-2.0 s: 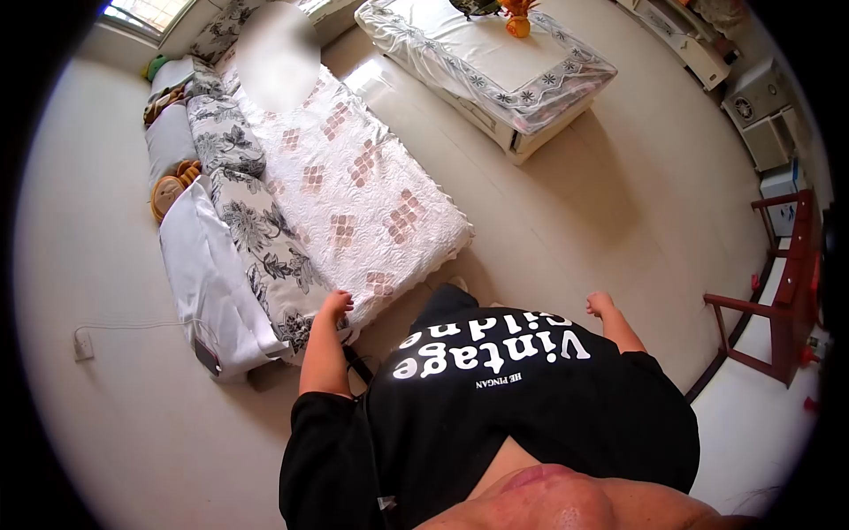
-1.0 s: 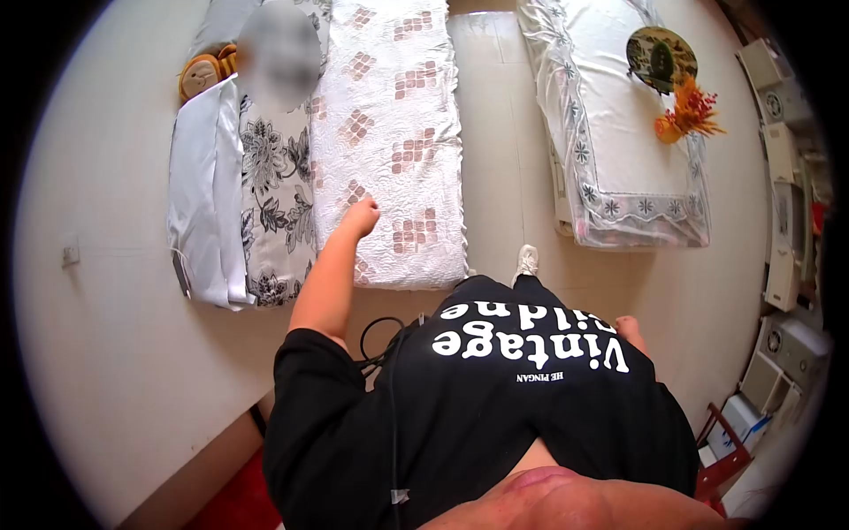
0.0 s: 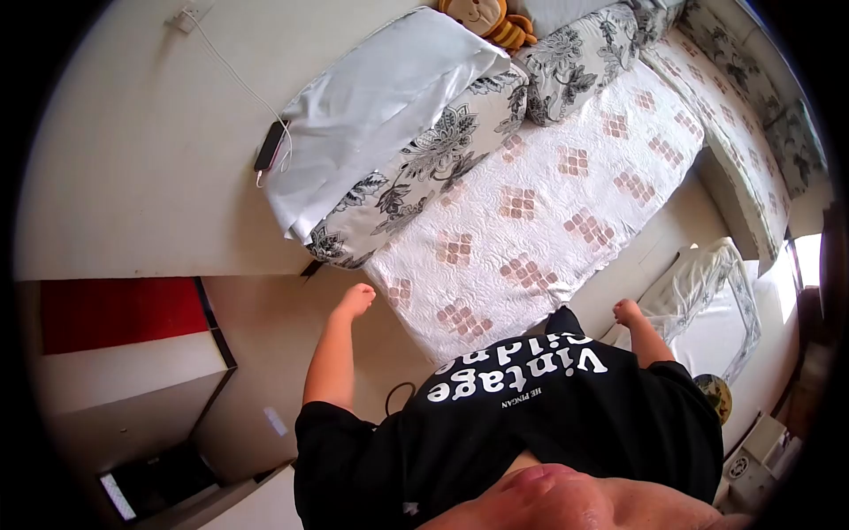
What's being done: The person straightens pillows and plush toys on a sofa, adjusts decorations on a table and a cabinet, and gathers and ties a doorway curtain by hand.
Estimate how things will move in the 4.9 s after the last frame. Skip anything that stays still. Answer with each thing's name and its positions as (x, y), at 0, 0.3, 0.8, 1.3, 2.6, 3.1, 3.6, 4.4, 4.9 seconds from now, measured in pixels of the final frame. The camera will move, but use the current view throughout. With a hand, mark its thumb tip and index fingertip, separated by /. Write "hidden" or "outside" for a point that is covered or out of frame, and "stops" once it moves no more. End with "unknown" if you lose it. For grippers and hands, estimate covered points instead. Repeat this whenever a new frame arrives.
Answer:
light satin sofa cover cloth: (371, 117) (371, 117) (371, 117) (394, 104) (384, 113) (378, 121) (376, 126) (384, 127) (383, 127)
left hand: (373, 293)/(373, 293) (369, 183)/(364, 182) (369, 73)/(353, 72) (368, 73)/(356, 72) (367, 73)/(354, 72) (367, 75)/(352, 74) (366, 75)/(349, 75) (330, 103)/(311, 106) (368, 127)/(355, 120)
right hand: (614, 308)/(614, 310) (599, 230)/(601, 231) (538, 110)/(539, 115) (487, 69)/(488, 79) (418, 17)/(419, 7) (407, 39)/(406, 29) (392, 52)/(388, 46) stops

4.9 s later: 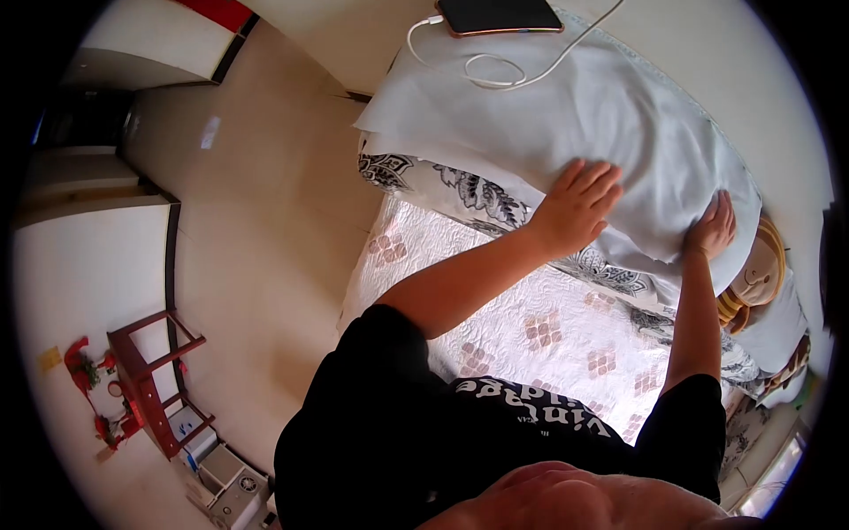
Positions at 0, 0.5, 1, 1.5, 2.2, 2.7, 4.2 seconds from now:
orange bee plush toy: (756, 274) (756, 274) (756, 274) (756, 274) (756, 274) (756, 274) (746, 291)
left hand: (608, 221)/(616, 192) (458, 203)/(438, 169) (458, 192)/(449, 154) (532, 220)/(547, 194) (673, 171)/(678, 145) (673, 171)/(679, 147) (677, 175)/(681, 153)
right hand: (715, 201)/(721, 191) (715, 201)/(722, 190) (716, 201)/(721, 191) (716, 201)/(720, 193) (717, 207)/(724, 200) (718, 233)/(731, 226) (732, 318)/(737, 325)

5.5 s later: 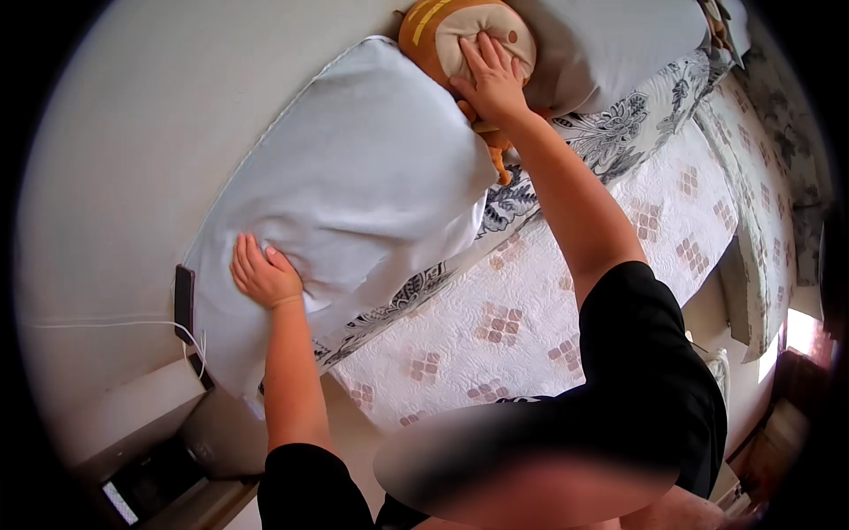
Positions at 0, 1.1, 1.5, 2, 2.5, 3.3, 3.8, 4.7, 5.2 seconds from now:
left hand: (268, 247)/(251, 235) (271, 250)/(249, 240) (376, 336)/(359, 316) (381, 438)/(376, 433) (508, 481)/(505, 476) (610, 363)/(603, 360) (667, 369)/(658, 368) (712, 46)/(700, 35) outside
right hand: (457, 78)/(465, 41) (605, 423)/(604, 420) (621, 476)/(622, 472) (654, 452)/(653, 447) (718, 377)/(716, 372) (745, 337)/(744, 335) (763, 251)/(760, 250) (764, 186)/(760, 184) unknown

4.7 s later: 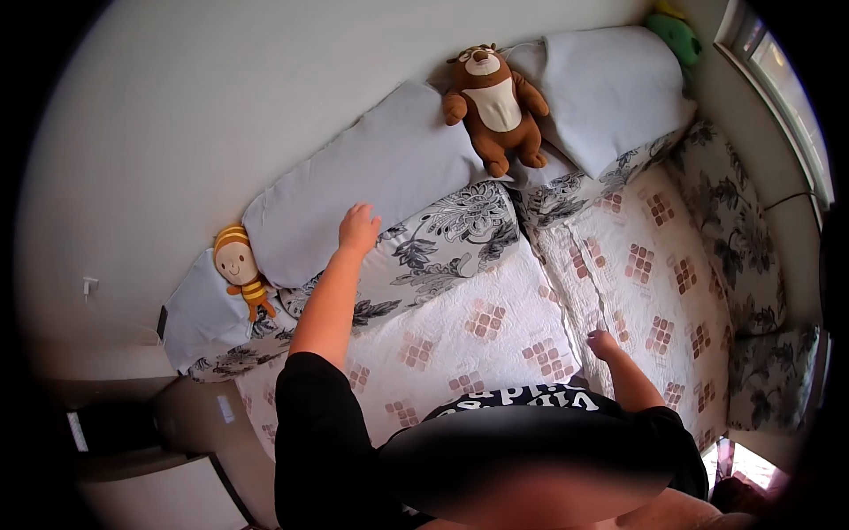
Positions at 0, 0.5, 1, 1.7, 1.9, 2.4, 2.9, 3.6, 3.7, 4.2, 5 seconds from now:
gray sofa cover cloth: (608, 95) (608, 95) (602, 85) (577, 68) (554, 59) (554, 59) (554, 59) (554, 59) (564, 71) (574, 68) (575, 91)
left hand: (376, 218)/(369, 208) (368, 156)/(354, 153) (368, 158)/(354, 154) unknown
right hand: (588, 340)/(589, 336) (566, 100)/(567, 86) (506, 44)/(511, 43) (503, 63)/(500, 60) (494, 47)/(499, 44) (483, 85)/(496, 73) (504, 74)/(508, 71) (577, 58)/(595, 58) (568, 48)/(587, 51) (547, 30)/(549, 31) (586, 53)/(589, 46)

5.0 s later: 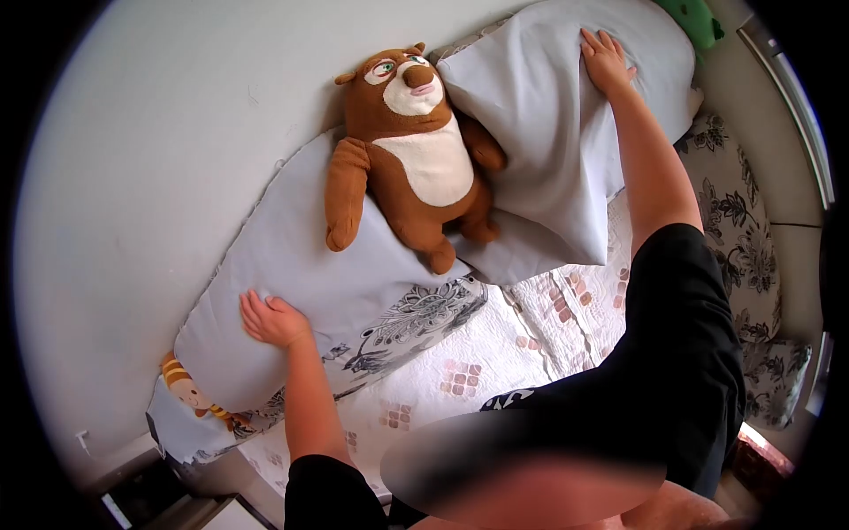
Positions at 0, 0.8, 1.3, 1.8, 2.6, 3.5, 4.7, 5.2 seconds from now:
gray sofa cover cloth: (570, 119) (576, 128) (592, 85) stops
left hand: (268, 298)/(251, 292) (269, 300)/(252, 294) (268, 297)/(252, 291) (269, 297)/(255, 290) (270, 298)/(256, 291) (266, 299)/(252, 294) (390, 466)/(388, 460) (420, 482)/(416, 473)
right hand: (582, 44)/(585, 30) (546, 213)/(560, 188) (528, 253)/(539, 232) (500, 318)/(510, 306) (527, 347)/(539, 340) (445, 323)/(447, 298) (583, 482)/(585, 476) (594, 509)/(593, 505)

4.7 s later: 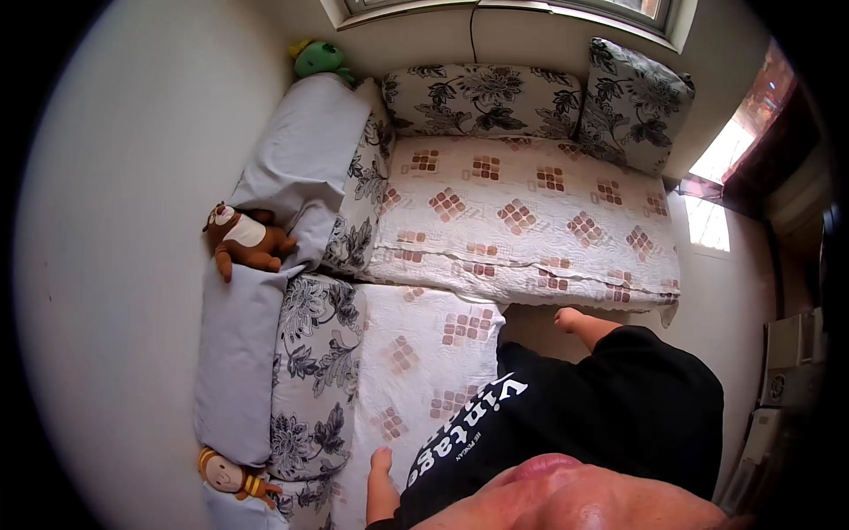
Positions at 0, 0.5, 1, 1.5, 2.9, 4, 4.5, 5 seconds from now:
square floral pillow: (634, 109) (634, 109) (634, 109) (634, 109) (633, 99) (644, 134) (641, 94) (634, 106)
left hand: (389, 449)/(389, 448) (416, 442)/(412, 440) (482, 348)/(476, 347) (469, 289)/(462, 292) (563, 351)/(556, 359) (648, 148)/(641, 139) (584, 293)/(569, 297) (581, 419)/(576, 422)
right hand: (555, 325)/(555, 322) (623, 339)/(621, 338) (662, 313)/(660, 314) (666, 331)/(664, 332) (645, 82)/(649, 78) (662, 143)/(662, 138) (659, 100)/(660, 89) (654, 215)/(652, 214)

